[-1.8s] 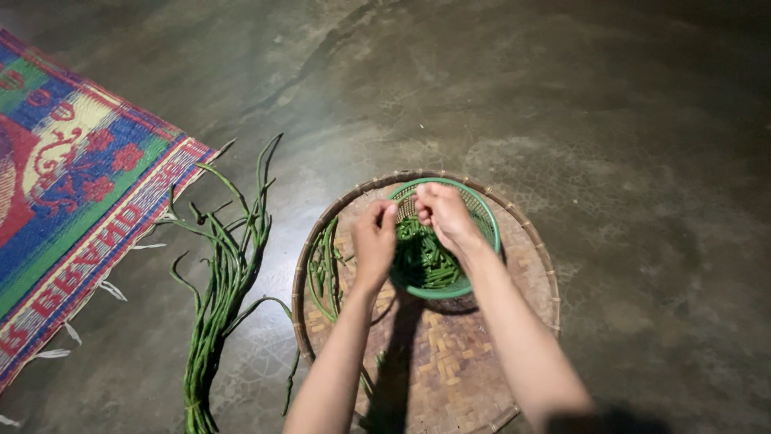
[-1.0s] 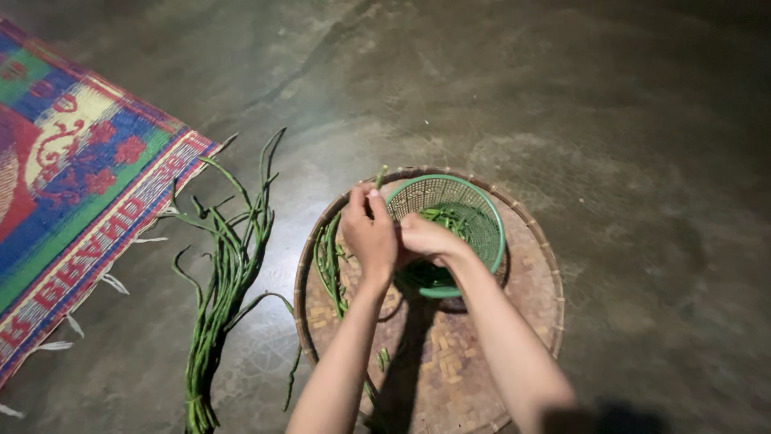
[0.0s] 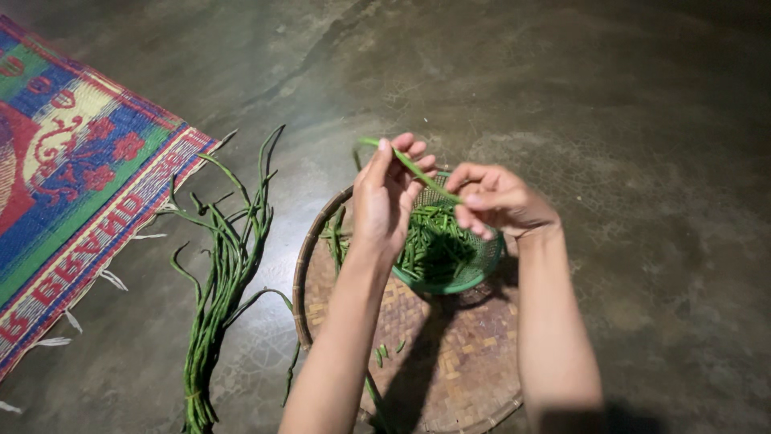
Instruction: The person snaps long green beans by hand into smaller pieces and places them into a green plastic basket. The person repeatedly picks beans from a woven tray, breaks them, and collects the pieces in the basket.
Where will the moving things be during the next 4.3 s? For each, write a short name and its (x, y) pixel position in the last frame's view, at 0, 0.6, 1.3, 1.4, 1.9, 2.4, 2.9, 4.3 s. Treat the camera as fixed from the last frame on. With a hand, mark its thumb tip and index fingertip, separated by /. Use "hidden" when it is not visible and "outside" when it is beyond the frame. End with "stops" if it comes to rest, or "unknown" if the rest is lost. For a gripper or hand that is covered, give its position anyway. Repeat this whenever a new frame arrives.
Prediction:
long green bean: (365, 143) (292, 146) (364, 159) (344, 156) (388, 150) (362, 156) (382, 157) (353, 193)
left hand: (380, 142)/(409, 138) (362, 161)/(376, 154) (386, 178)/(403, 177) (388, 174)/(406, 175) (424, 198)/(419, 175) (386, 177)/(393, 175) (412, 191)/(424, 188) (377, 183)/(390, 180)
right hand: (463, 197)/(451, 190) (429, 197)/(430, 209) (426, 193)/(423, 206) (433, 188)/(429, 198) (427, 197)/(423, 210) (427, 203)/(426, 217) (435, 200)/(428, 210) (426, 198)/(423, 210)

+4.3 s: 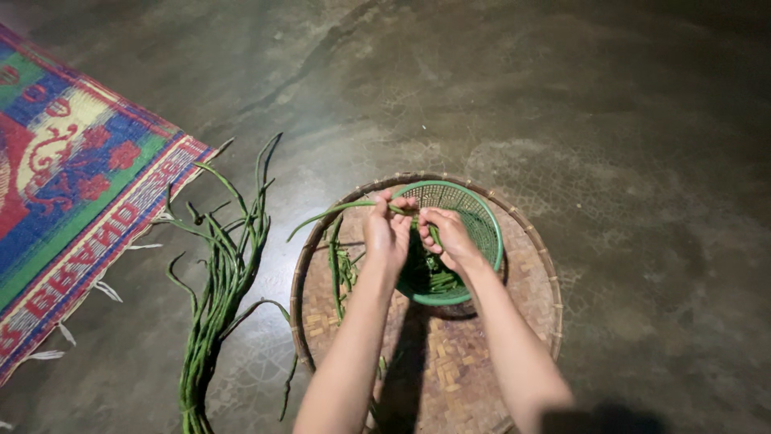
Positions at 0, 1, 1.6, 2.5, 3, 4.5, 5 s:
long green bean: (352, 205) (354, 200) (389, 199) (381, 187) (384, 194) (406, 199) (420, 216)
left hand: (376, 195)/(389, 192) (377, 198)/(389, 193) (403, 201)/(420, 194) (403, 194)/(419, 191) (386, 191)/(402, 190) (399, 189)/(408, 186) (396, 197)/(404, 188)
right hand: (425, 210)/(422, 222) (416, 216)/(416, 228) (420, 210)/(413, 225) (446, 204)/(439, 212) (430, 202)/(427, 214) (453, 192)/(449, 200) (421, 209)/(420, 224)

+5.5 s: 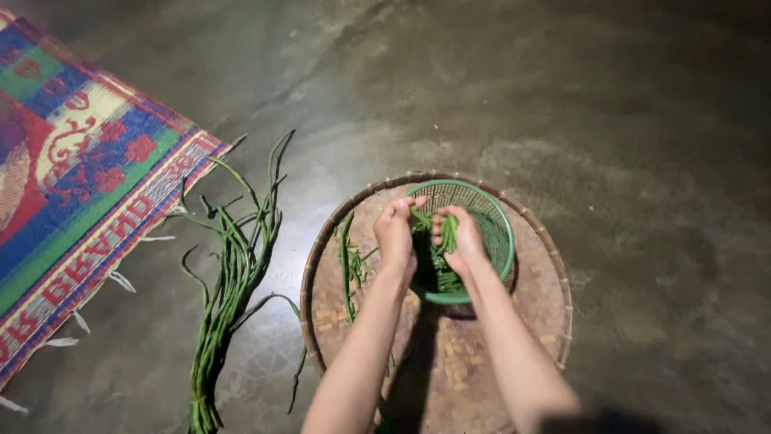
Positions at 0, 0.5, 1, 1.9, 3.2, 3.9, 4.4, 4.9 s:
long green bean: (438, 227) (426, 216) (440, 233) hidden hidden hidden hidden hidden
long green bean: (346, 276) (346, 276) (348, 281) (359, 254) (384, 253) (372, 256) (365, 255) (311, 180)
left hand: (401, 197)/(412, 196) (415, 195)/(418, 192) (354, 224)/(357, 218) (364, 232)/(360, 232) (390, 179)/(391, 173) (402, 203)/(405, 207) (399, 188)/(426, 204) (396, 146)/(399, 140)
right hand: (452, 205)/(445, 210) (428, 197)/(419, 205) (436, 203)/(435, 201) (429, 188)/(428, 165) (402, 217)/(390, 216) (433, 175)/(416, 194) (449, 162)/(437, 171) (430, 188)/(430, 202)

